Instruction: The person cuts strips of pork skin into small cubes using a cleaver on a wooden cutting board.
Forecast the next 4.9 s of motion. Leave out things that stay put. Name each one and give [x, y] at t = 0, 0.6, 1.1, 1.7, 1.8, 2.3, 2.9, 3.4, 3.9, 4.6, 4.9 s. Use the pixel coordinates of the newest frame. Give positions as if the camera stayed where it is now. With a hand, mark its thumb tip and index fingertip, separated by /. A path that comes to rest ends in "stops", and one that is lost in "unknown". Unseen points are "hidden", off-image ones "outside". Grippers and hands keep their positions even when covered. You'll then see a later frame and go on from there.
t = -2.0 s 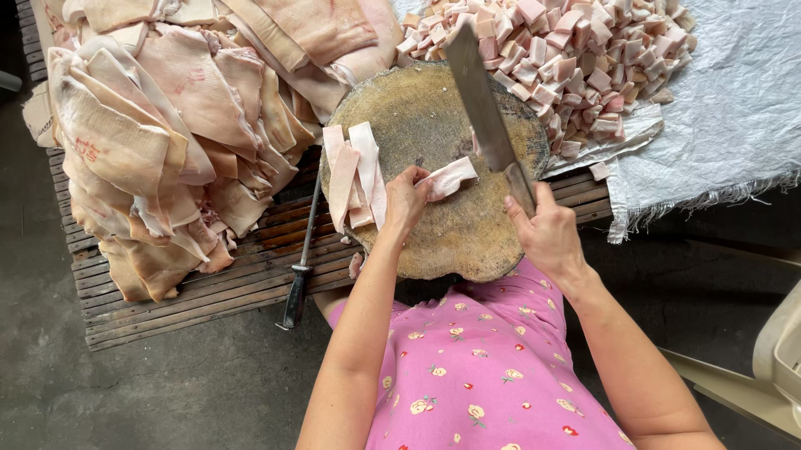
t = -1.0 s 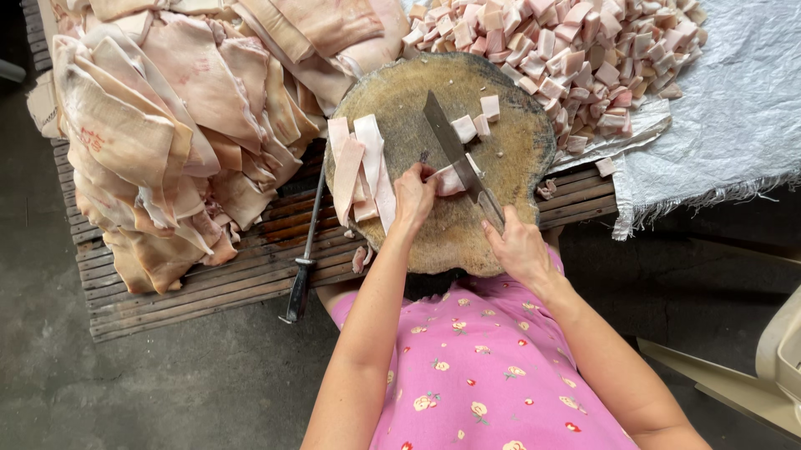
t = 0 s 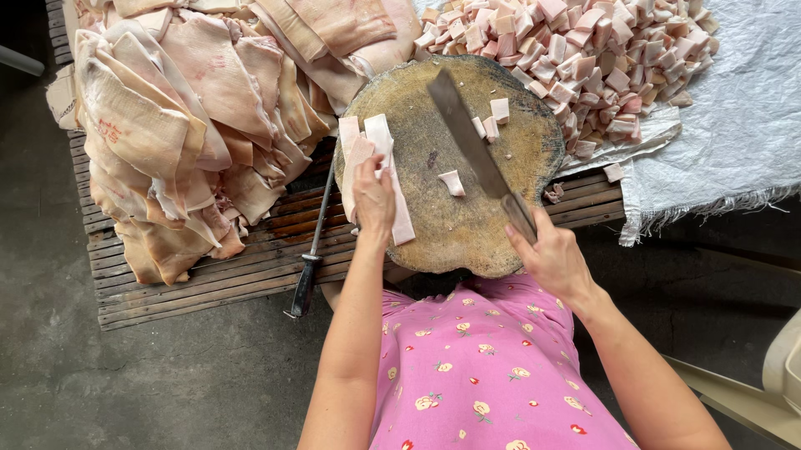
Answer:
cleaver with wooden handle: [478, 150] [507, 160] [497, 146] [482, 152] [490, 121] [479, 153] [474, 145] [467, 149] [553, 137] [543, 141] [490, 183]
strip of pork skin: [380, 148] [388, 136] [459, 191] [455, 188] [456, 184] [455, 189] [455, 186] [447, 184] hidden hidden hidden
strip of pork skin: [398, 206] [398, 206] [398, 206] [398, 206] [398, 206] [398, 206] [398, 206] [398, 206] [398, 206] [398, 206] [387, 181]
left hand: [391, 168]/[387, 157] [403, 156]/[405, 155] [429, 189]/[429, 187] [430, 193]/[430, 190] [431, 192]/[431, 188] [435, 190]/[432, 188] [439, 189]/[441, 186] [437, 186]/[438, 182] [495, 183]/[455, 137] [397, 200]/[380, 190] [399, 194]/[376, 180]
right hand: [511, 230]/[521, 210] [527, 225]/[545, 221] [517, 223]/[531, 216] [507, 220]/[519, 211] [516, 211]/[532, 203] [503, 221]/[515, 224] [501, 221]/[513, 220] [495, 220]/[505, 225] [549, 208]/[569, 194] [543, 216]/[558, 217] [519, 231]/[537, 225]

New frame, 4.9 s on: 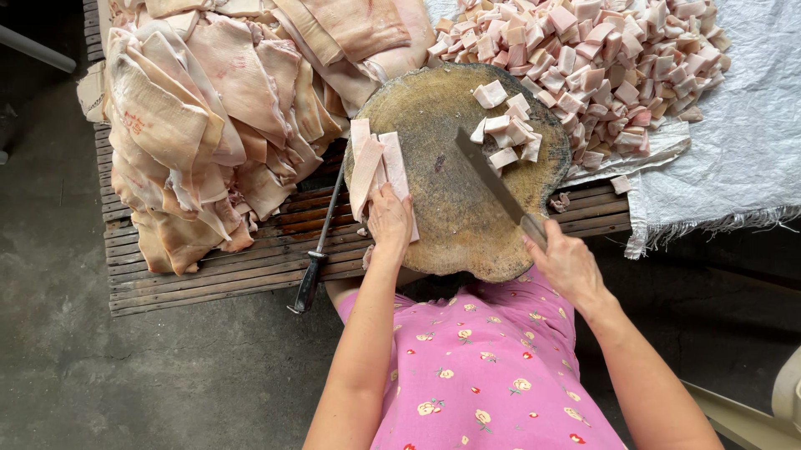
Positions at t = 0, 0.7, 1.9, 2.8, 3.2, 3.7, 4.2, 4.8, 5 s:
cleaver with wooden handle: [498, 188] [523, 164] [508, 119] [490, 159] [481, 177] [471, 172] [485, 130] [483, 172] [480, 227]
strip of pork skin: [398, 181] [468, 184] [458, 183] [448, 187] [457, 191] [459, 188] [460, 188] [455, 191] hidden
left hand: [408, 196]/[385, 183] [465, 207]/[451, 210] [420, 201]/[416, 193] [424, 199]/[420, 193] [435, 194]/[434, 189] [445, 190]/[442, 189] [446, 189]/[445, 187] [395, 182]/[391, 169] [378, 192]/[356, 170]
right hand: [525, 236]/[544, 230] [538, 225]/[559, 216] [521, 215]/[536, 205] [509, 222]/[526, 220] [497, 223]/[519, 218] [491, 227]/[511, 222] [501, 224]/[518, 219] [515, 247]/[526, 231] [515, 273]/[525, 255]

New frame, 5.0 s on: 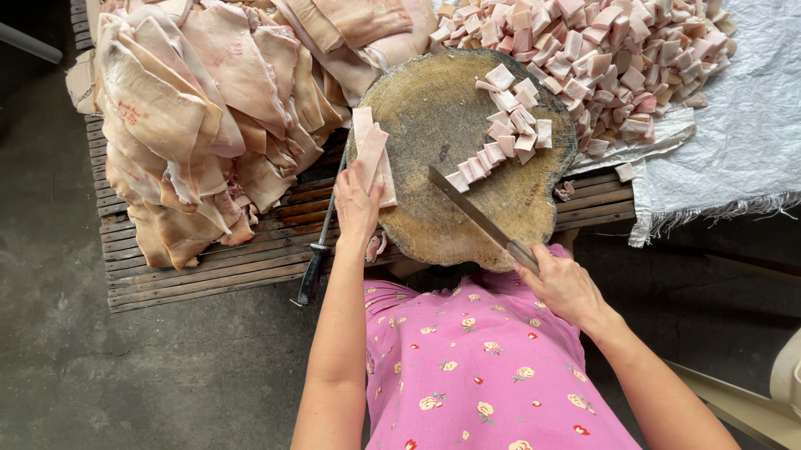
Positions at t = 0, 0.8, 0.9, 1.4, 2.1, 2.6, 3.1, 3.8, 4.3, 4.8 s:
cleaver with wooden handle: [482, 219] [517, 168] [518, 168] [484, 175] [557, 114] [484, 164] [475, 171] [476, 161] [494, 111] [495, 104]
strip of pork skin: [370, 160] [473, 176] [473, 175] [451, 186] [447, 187] [441, 189] [450, 188] [458, 176] stops
left hand: [378, 183]/[355, 160] [448, 174]/[439, 172] [441, 184]/[434, 176] [424, 191]/[418, 188] [419, 194]/[414, 191] [416, 192]/[411, 189] [429, 188]/[424, 185] [441, 176]/[439, 173] [445, 176]/[442, 172] [448, 179]/[447, 172]
right hand: [517, 265]/[527, 248] [532, 231]/[550, 226] [531, 230]/[548, 224] [503, 229]/[522, 219] [560, 207]/[581, 197] [506, 223]/[521, 219] [500, 228]/[516, 227] [495, 218]/[515, 212] [508, 210]/[525, 199] [512, 215]/[527, 206]

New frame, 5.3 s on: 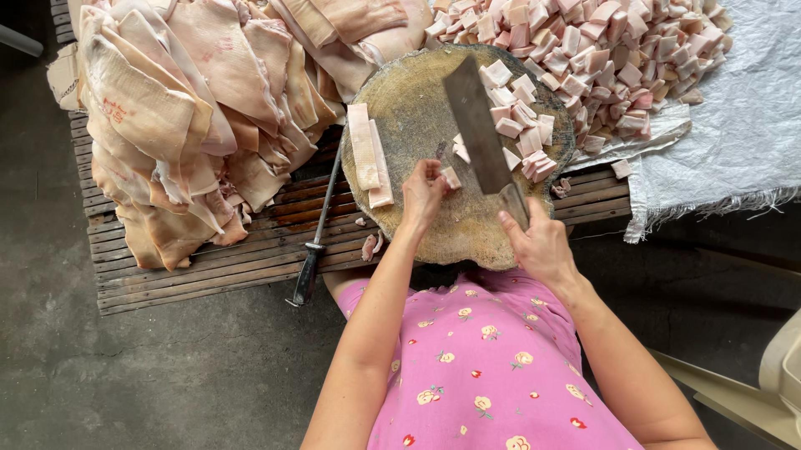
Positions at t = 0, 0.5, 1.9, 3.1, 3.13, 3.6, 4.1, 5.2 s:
cleaver with wooden handle: [483, 135] [466, 189] [486, 143] [479, 130] [481, 120] [473, 149] [452, 171] [607, 100]
strip of pork skin: [364, 146] [358, 148] [443, 182] [450, 179] [450, 178] [451, 179] [444, 181] hidden
bunch of pork skin cubes: [518, 117] [518, 117] [518, 117] [518, 117] [518, 117] [518, 117] [518, 117] [633, 21]
left hand: [440, 179]/[440, 167] [372, 171]/[352, 150] [419, 186]/[416, 183] [433, 181]/[431, 177] [433, 180]/[432, 177] [436, 178]/[436, 174] [434, 177]/[427, 170] [550, 114]/[530, 59]
right hand: [502, 215]/[511, 210] [502, 246]/[517, 244] [506, 211]/[521, 210] [504, 214]/[518, 208] [504, 213]/[518, 206] [497, 219]/[511, 218] [478, 228]/[495, 220] [565, 168]/[571, 179]

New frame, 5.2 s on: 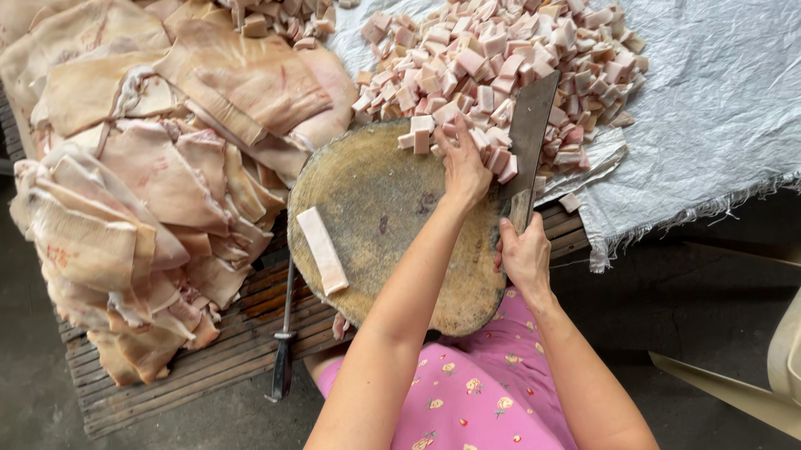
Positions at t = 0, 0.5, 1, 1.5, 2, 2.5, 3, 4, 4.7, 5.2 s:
cleaver with wooden handle: [528, 144] [569, 65] [647, 41] [491, 96] [539, 29] [436, 158] [492, 151] [433, 159] [425, 203] [416, 181]
strip of pork skin: [322, 251] [322, 251] [322, 251] [322, 251] [322, 251] [325, 248] [325, 233] [418, 217] [412, 223] [417, 218]
bunch of pork skin cubes: [482, 140] [536, 60] hidden hidden hidden hidden hidden hidden hidden hidden
left hand: [486, 154]/[451, 110] [523, 84]/[514, 30] [519, 37]/outside [415, 129]/[414, 109] [494, 29]/outside [323, 219]/[306, 205] [346, 248]/[326, 245] [384, 228]/[381, 221] [386, 231]/[385, 225] [395, 225]/[394, 220]
right hand: [503, 217]/[513, 224] [549, 141]/[561, 148] [606, 124]/[621, 130] [519, 143]/[539, 141] [554, 99]/[568, 105] [481, 206]/[502, 197] [509, 233]/[521, 237] [467, 255]/[485, 236] [453, 256]/[471, 248] [454, 257]/[469, 241]

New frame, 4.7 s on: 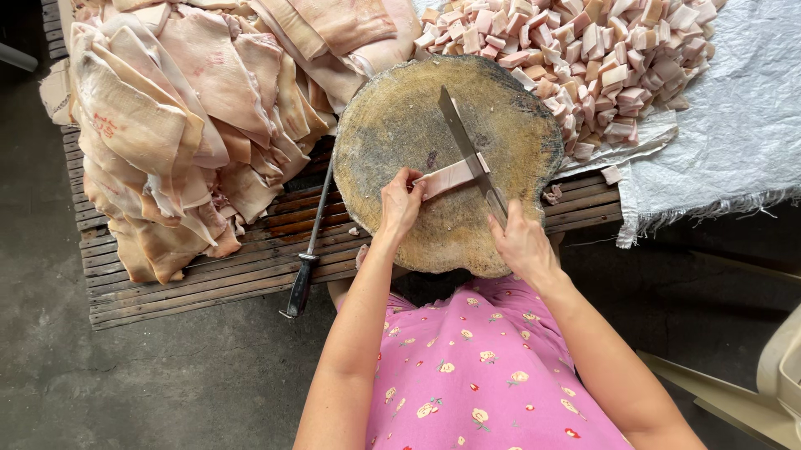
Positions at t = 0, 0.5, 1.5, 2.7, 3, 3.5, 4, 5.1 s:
cleaver with wooden handle: [471, 154] [470, 126] [472, 106] [569, 145] [563, 145] [487, 133] [471, 154] [481, 134]
bunch of pork skin cubes: hidden [465, 124] [465, 124] [537, 40] outside hidden hidden hidden
large sheet of pork skin: [337, 19] [337, 19] [337, 19] [337, 19] [337, 19] [337, 19] [337, 19] [253, 49]
left hand: [421, 180]/[420, 176] [430, 177]/[429, 173] [441, 178]/[440, 170] [507, 119]/[476, 70] [522, 69]/[521, 39] [370, 154]/[369, 144] [340, 45]/[346, 19] outside
right hand: [490, 209]/[507, 206] [493, 208]/[509, 196] [500, 214]/[515, 204] [549, 218]/[557, 228] [545, 219]/[554, 228] [504, 208]/[519, 201] [489, 220]/[505, 214] [495, 201]/[512, 194]

